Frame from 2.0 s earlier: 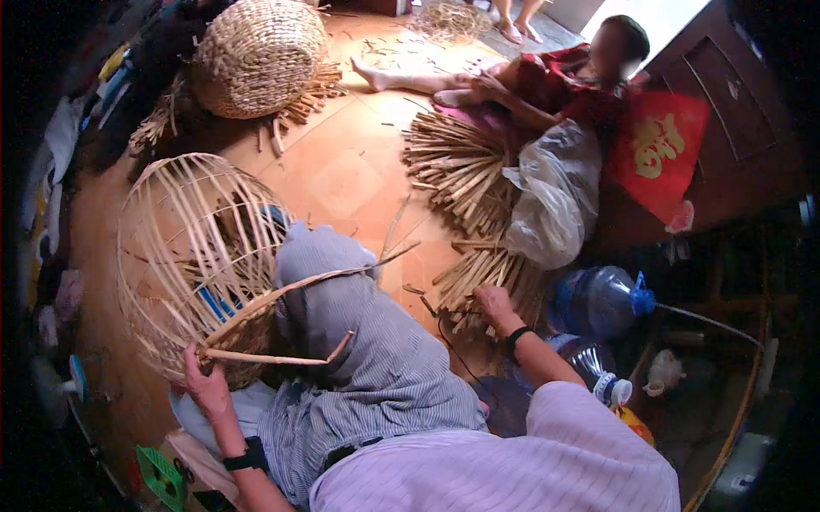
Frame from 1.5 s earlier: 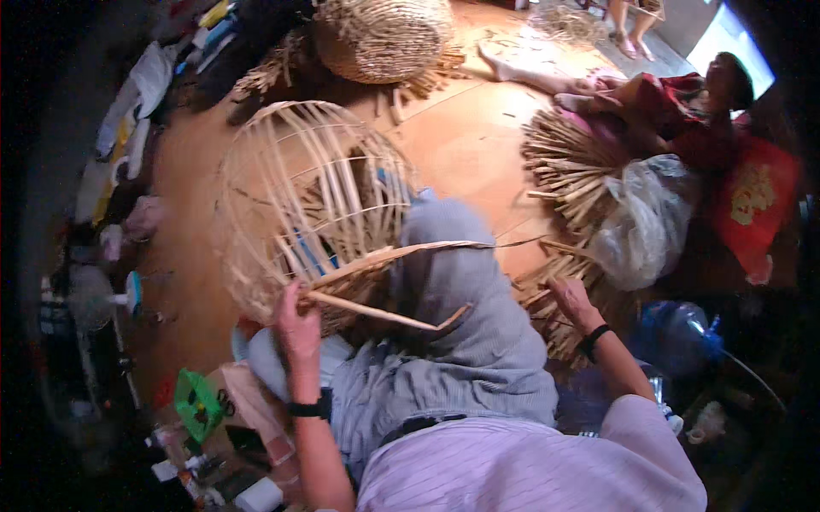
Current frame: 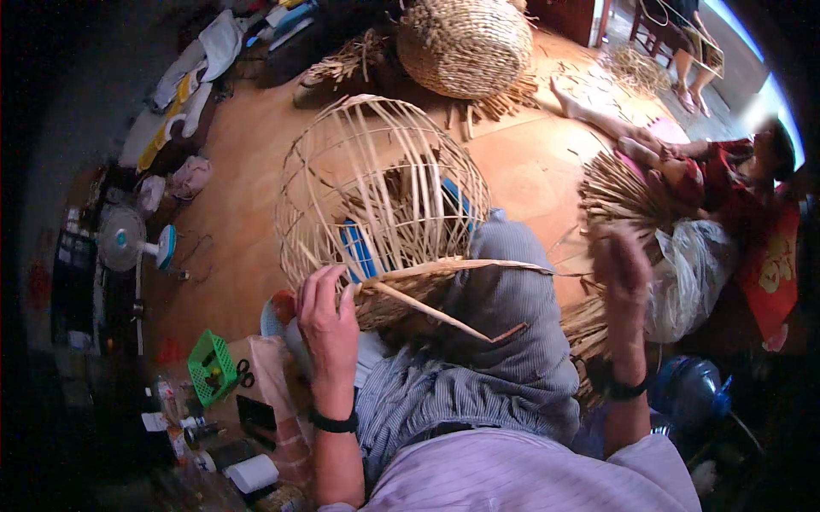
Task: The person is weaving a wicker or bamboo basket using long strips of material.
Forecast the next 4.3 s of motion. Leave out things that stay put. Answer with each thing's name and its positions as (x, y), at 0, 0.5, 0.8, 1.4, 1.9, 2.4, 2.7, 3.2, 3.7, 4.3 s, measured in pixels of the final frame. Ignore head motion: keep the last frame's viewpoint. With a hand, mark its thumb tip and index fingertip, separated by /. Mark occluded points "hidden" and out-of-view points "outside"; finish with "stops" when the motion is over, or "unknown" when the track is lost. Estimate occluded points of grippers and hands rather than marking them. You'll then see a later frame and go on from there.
open wicker basket frame: (382, 205) (366, 200) (365, 201) (366, 201) (368, 201) (369, 200) (364, 205) stops
long flat reed strip: (579, 274) (513, 294) (506, 293) (504, 293) (502, 286) (527, 285) (513, 283) (489, 281) (472, 279) (520, 277)
left hand: (351, 290)/(341, 267) (378, 280)/(375, 262) (372, 277)/(373, 254) (371, 280)/(372, 260) (375, 287)/(381, 268) (384, 279)/(387, 263) (382, 277)/(383, 268) (379, 276)/(385, 270) (380, 277)/(386, 267) (394, 291)/(381, 257)
right hand: (598, 247)/(596, 233) (404, 279)/(413, 262) (394, 268)/(405, 258) (394, 278)/(395, 262) (407, 281)/(401, 266) (447, 293)/(462, 273) (462, 314)/(464, 304) (450, 297)/(452, 281) (402, 321)/(394, 306) (399, 227)/(391, 223)

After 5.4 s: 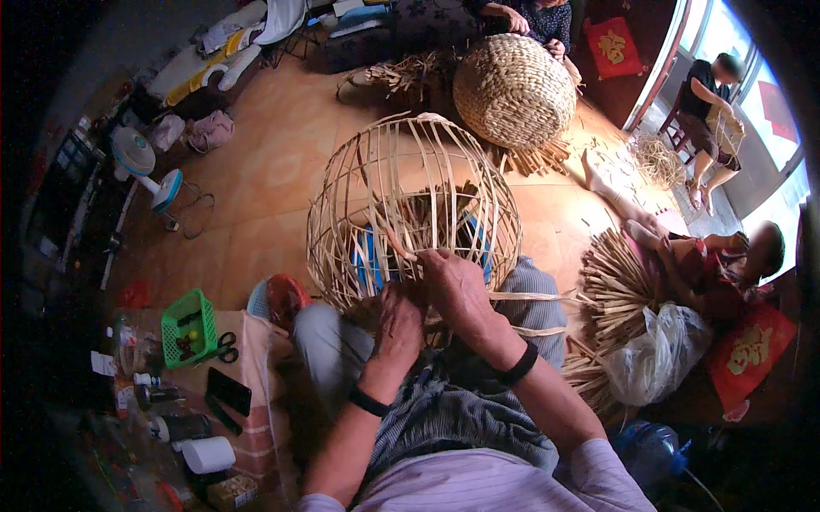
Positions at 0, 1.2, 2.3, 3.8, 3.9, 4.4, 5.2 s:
open wicker basket frame: (414, 218) (434, 232) (428, 232) (427, 229) (430, 229) stops
tied bundle of dried reeds: (589, 374) (589, 374) (563, 397) (579, 374) (579, 376) (576, 373) (586, 381)
long flat reed strip: (528, 332) (501, 343) (483, 345) (487, 345) (489, 344) (495, 347) (507, 347)
left hand: (417, 309)/(426, 291) (393, 307)/(405, 283) (379, 302)/(386, 277) (380, 303)/(388, 278) (378, 304)/(384, 280) (380, 309)/(387, 285) (390, 308)/(398, 282)
right hand: (427, 277)/(425, 262) (527, 318)/(500, 329) (570, 399)/(572, 396) (584, 369)/(587, 372) (609, 358)/(613, 354) (597, 354)/(599, 349) (608, 369)/(612, 369)

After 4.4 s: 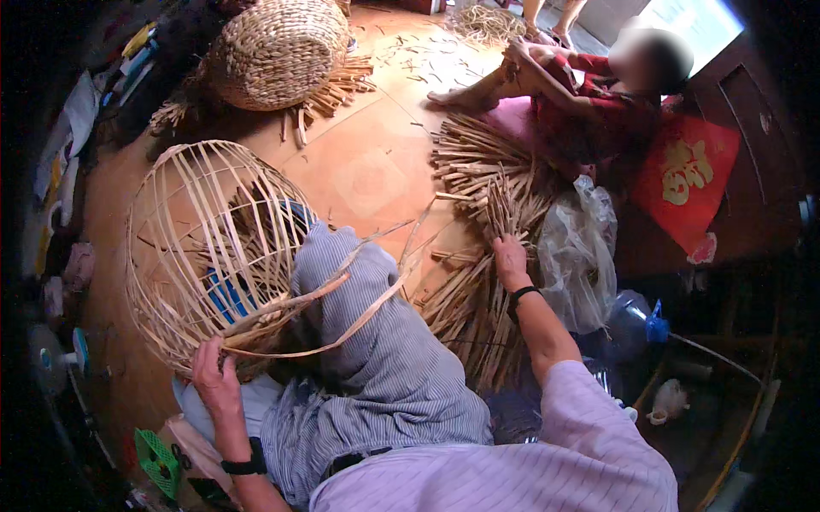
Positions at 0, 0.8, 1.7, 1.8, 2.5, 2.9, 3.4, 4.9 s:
tied bundle of dried reeds: (484, 284) (500, 288) (492, 285) (494, 285) (493, 291) (497, 290) (485, 292) (489, 292)
right hand: (499, 251)/(498, 246) (519, 262)/(523, 261) (522, 260)/(529, 258) (522, 262)/(530, 259) (519, 270)/(523, 262) (521, 269)/(525, 265) (506, 280)/(510, 280) (512, 271)/(511, 267)

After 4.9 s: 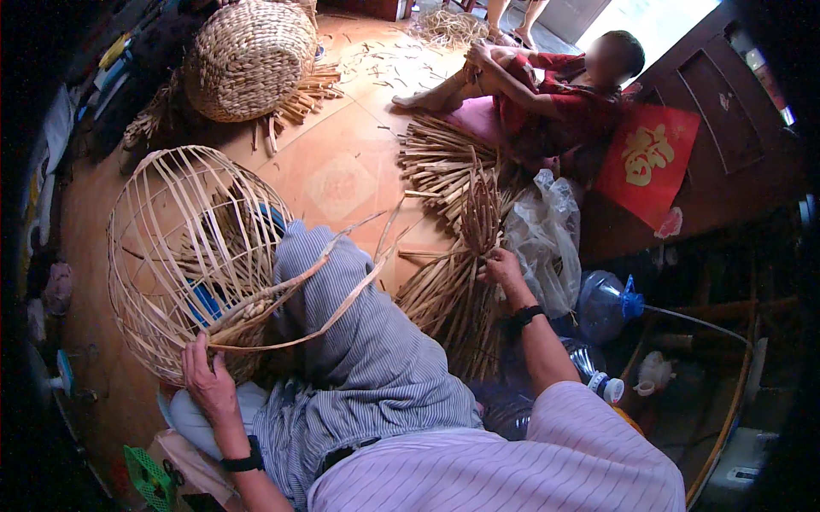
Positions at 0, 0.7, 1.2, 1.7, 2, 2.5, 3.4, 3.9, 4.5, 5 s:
right hand: (485, 262)/(483, 258) (485, 254)/(489, 261) (495, 248)/(500, 250) (511, 258)/(511, 264) (503, 253)/(497, 259) (495, 268)/(505, 270) (495, 252)/(493, 257) (495, 258)/(506, 253) (497, 249)/(496, 255) (512, 247)/(514, 252)

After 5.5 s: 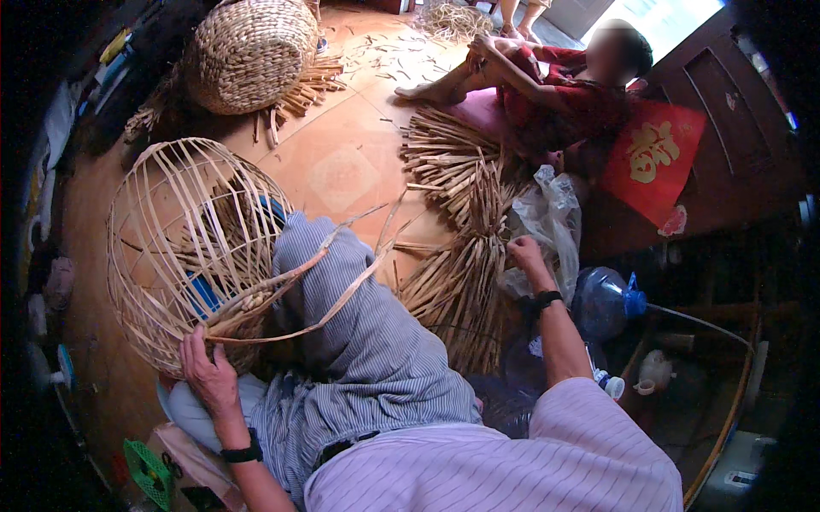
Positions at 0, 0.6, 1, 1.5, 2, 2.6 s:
tied bundle of dried reeds: (466, 271) (458, 269) (453, 251) (442, 218) (437, 229) (437, 229)
long flat reed strip: (334, 308) (338, 319) (339, 328) (341, 322) stops
left hand: (213, 349)/(196, 327) (214, 358)/(196, 337) stops
right hand: (505, 244)/(508, 247) (468, 233)/(495, 217) (463, 223)/(476, 210) (461, 195)/(467, 180) (482, 185)/(489, 176) (461, 280)/(471, 281)

